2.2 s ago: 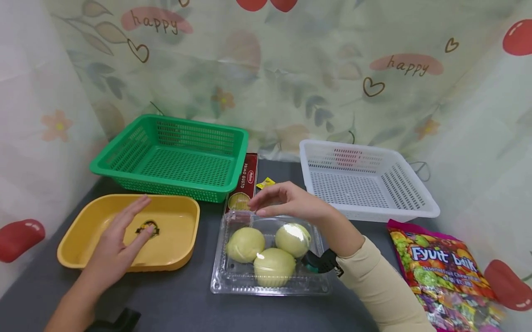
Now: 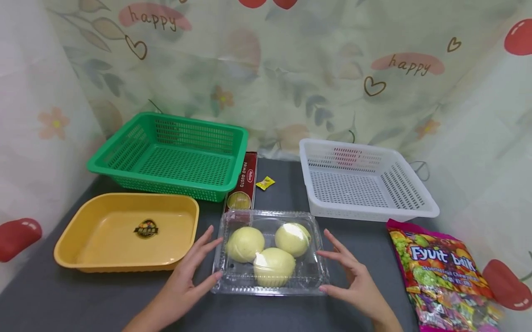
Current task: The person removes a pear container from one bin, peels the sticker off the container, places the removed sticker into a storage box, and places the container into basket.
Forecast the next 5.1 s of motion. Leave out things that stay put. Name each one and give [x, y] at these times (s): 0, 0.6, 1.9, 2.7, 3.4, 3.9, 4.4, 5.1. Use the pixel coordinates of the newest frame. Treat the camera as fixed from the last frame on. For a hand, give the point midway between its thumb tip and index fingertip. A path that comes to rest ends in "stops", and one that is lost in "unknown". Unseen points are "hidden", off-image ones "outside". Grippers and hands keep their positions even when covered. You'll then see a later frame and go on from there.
clear plastic container of three pears: [270, 254] [270, 253] [265, 248] [258, 234] [246, 212] [234, 193] [217, 172] [198, 154]
left hand: [226, 252] [231, 258] [231, 263] [220, 247] [205, 224] [190, 203] [175, 175] [161, 147]
right hand: [318, 264] [310, 270] [310, 267] [307, 249] [293, 228] [280, 208] [262, 182] [238, 156]

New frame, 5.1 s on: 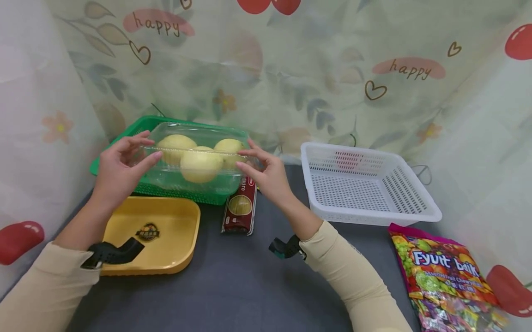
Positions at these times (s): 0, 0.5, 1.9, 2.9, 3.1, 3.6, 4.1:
clear plastic container of three pears: [199, 158] [189, 154] [189, 162] stops
left hand: [163, 150] [156, 139] [164, 143] [162, 145] [162, 149] [162, 155] [160, 156]
right hand: [240, 159] [225, 147] [218, 152] [215, 156] [213, 163] stops

